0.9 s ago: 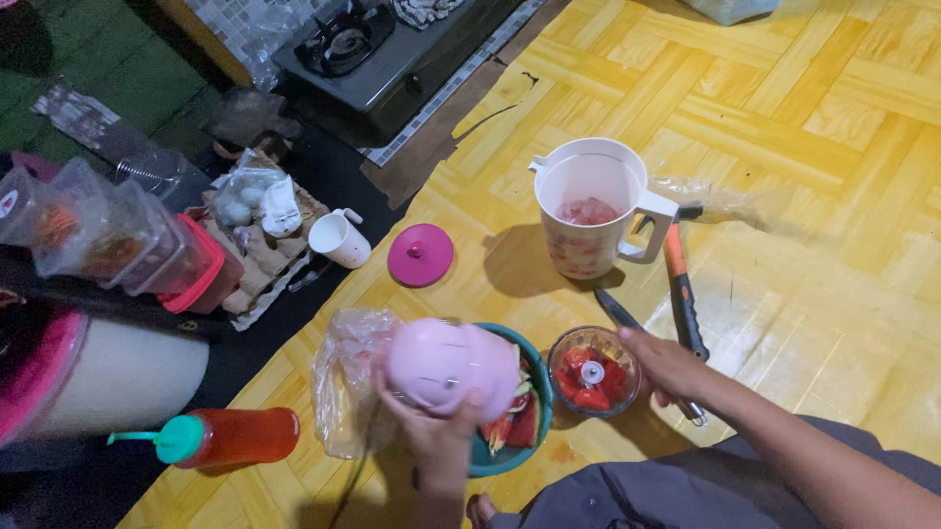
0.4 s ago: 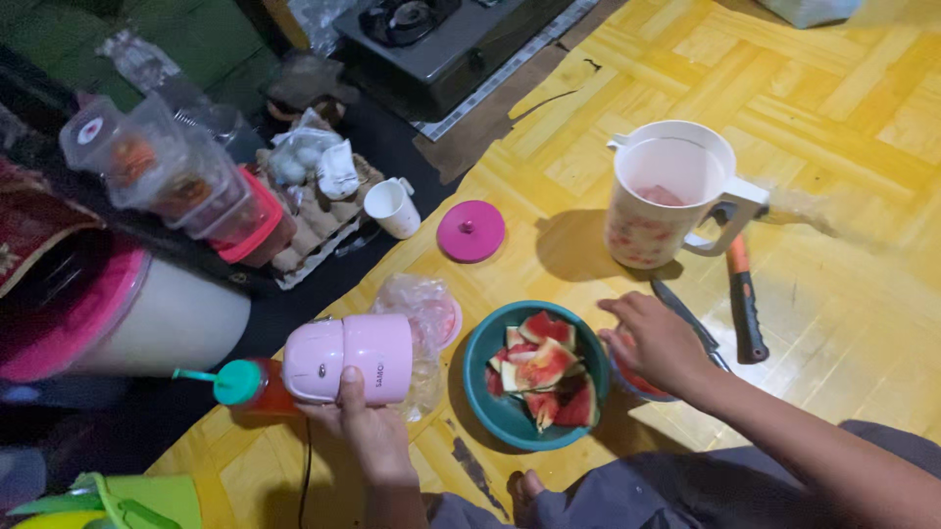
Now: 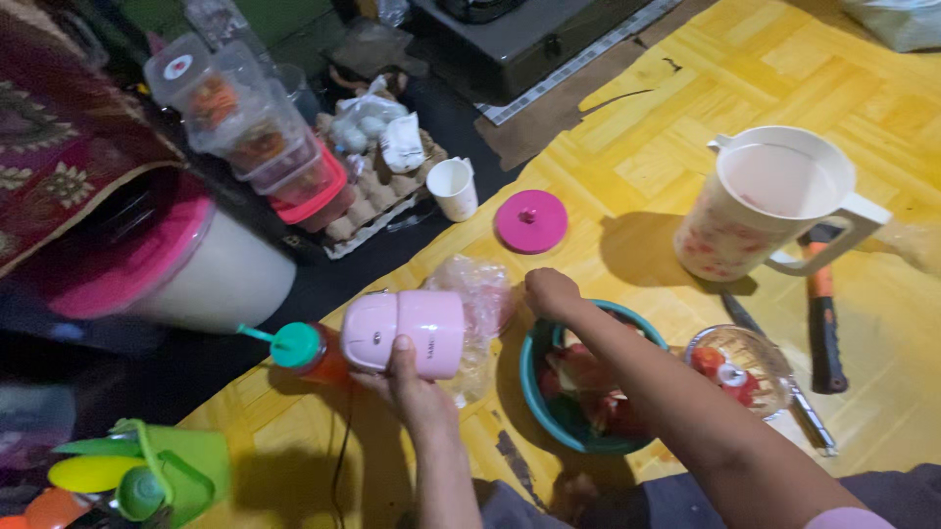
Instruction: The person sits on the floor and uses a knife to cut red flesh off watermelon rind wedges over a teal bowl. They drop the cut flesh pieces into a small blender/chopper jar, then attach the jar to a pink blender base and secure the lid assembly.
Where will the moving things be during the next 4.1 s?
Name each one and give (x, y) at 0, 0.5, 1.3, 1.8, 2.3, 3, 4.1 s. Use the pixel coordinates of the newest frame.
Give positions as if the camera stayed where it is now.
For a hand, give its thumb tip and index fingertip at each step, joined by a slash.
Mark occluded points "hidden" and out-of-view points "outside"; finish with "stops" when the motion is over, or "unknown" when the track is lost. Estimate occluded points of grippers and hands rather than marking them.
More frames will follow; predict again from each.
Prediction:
pink chopper motor unit: (404, 334) (448, 319) (435, 319) (403, 337) (446, 354) (547, 352) (535, 342)
light pink chopper jar lid: (496, 306) (515, 292) (577, 241) (669, 304) (613, 350) (605, 352) (592, 357)
left hand: (405, 341)/(351, 335) (447, 323)/(397, 324) (430, 322)/(388, 319) (395, 343)/(356, 327) (438, 363)/(404, 337) (578, 374)/(486, 323) (566, 360)/(472, 319)
right hand: (528, 294)/(531, 293) (535, 288)/(543, 285) (603, 231)/(598, 234) (709, 310)/(703, 293) (643, 411)/(616, 386) (632, 356)/(623, 306) (603, 380)/(591, 349)

